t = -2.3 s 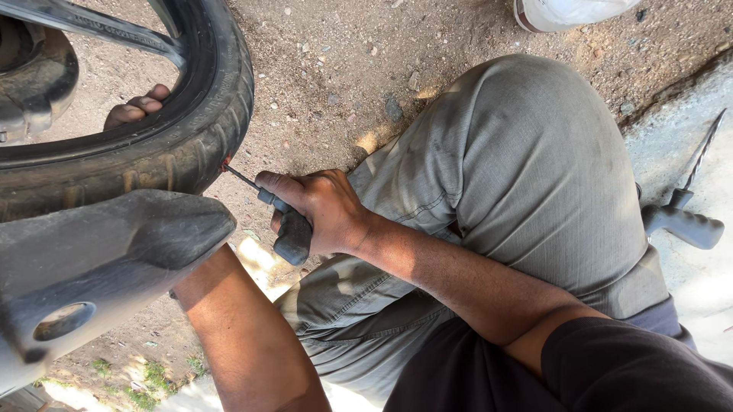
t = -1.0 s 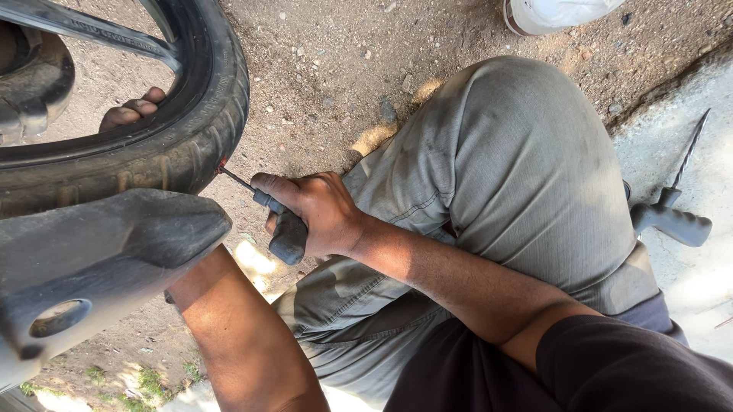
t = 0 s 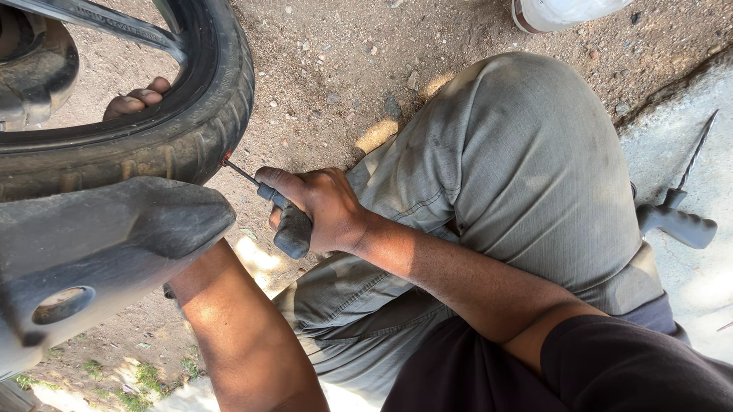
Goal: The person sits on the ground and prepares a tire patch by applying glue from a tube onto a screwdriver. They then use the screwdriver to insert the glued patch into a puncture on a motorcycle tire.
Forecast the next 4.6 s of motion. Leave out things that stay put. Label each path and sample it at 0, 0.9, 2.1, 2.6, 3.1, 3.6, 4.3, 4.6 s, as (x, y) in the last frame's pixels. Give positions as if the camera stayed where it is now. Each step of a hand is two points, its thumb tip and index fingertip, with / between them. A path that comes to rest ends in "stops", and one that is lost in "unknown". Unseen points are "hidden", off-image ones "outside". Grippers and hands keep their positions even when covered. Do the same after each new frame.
right hand: (278, 220)/(258, 174) (278, 220)/(258, 174) (278, 212)/(262, 172) (275, 211)/(263, 177) (290, 241)/(282, 166) (278, 218)/(283, 202) (286, 203)/(288, 186) (287, 203)/(288, 185)

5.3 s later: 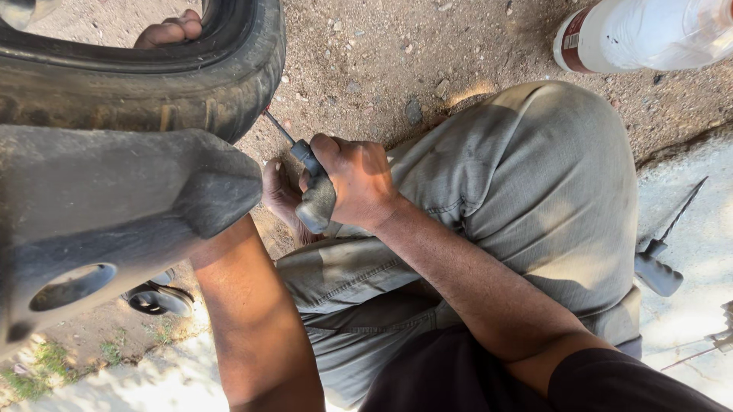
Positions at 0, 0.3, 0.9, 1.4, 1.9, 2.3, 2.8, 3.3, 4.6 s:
black T-handle tire plug tool: (314, 175) (314, 176) (308, 185) (305, 184) (283, 197) (269, 192) (267, 203) (272, 194) (277, 183)
left hand: (124, 164)/(141, 112) (118, 160)/(133, 107) (110, 156)/(124, 97) (92, 128)/(113, 68) (82, 121)/(109, 60) (73, 130)/(106, 69) (56, 134)/(94, 68) (57, 132)/(99, 69) (77, 151)/(101, 86)
right hand: (295, 177)/(315, 166) (285, 179)/(319, 168) (284, 186)/(303, 165) (287, 194)/(302, 179) (271, 213)/(289, 176) (269, 206)/(279, 163) (311, 263)/(258, 270) (278, 187)/(249, 193) (268, 214)/(264, 184)

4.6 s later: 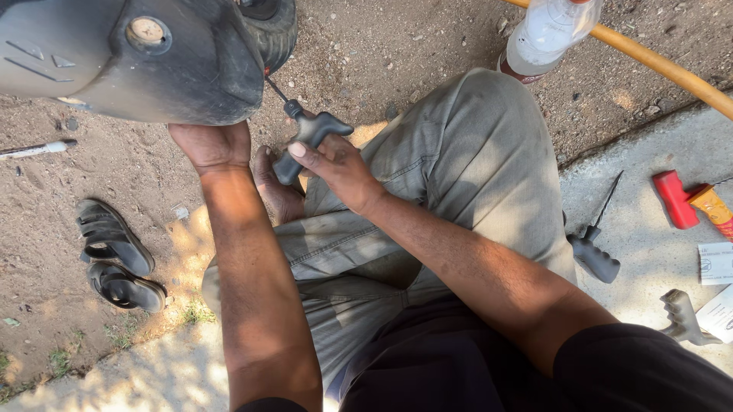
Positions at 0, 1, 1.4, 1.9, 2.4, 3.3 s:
black T-handle tire plug tool: (306, 129) (292, 133) (300, 126) (308, 128) (283, 134) (280, 132)
left hand: (165, 89)/(190, 54) (212, 105)/(188, 76) (223, 97)/(207, 82) (264, 94)/(264, 89) (259, 86)/(273, 80) (252, 81)/(268, 77)
right hand: (298, 148)/(291, 138) (284, 119)/(280, 115) (307, 107)/(292, 91) (326, 162)/(337, 126) (299, 164)/(285, 139) (306, 154)/(280, 134)

